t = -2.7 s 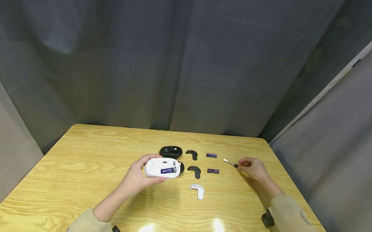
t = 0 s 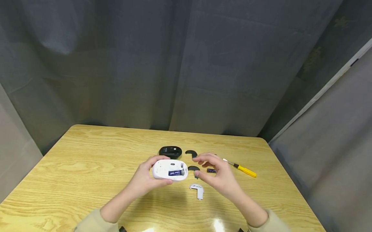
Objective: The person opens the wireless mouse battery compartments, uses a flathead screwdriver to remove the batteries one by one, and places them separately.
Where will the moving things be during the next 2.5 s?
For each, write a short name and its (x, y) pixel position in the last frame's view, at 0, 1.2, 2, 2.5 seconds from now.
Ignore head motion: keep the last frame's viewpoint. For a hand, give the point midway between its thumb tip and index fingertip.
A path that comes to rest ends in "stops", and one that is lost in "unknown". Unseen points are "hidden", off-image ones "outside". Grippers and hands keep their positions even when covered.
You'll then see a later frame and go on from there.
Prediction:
blue AA battery: hidden (180, 176) (191, 171) (203, 171)

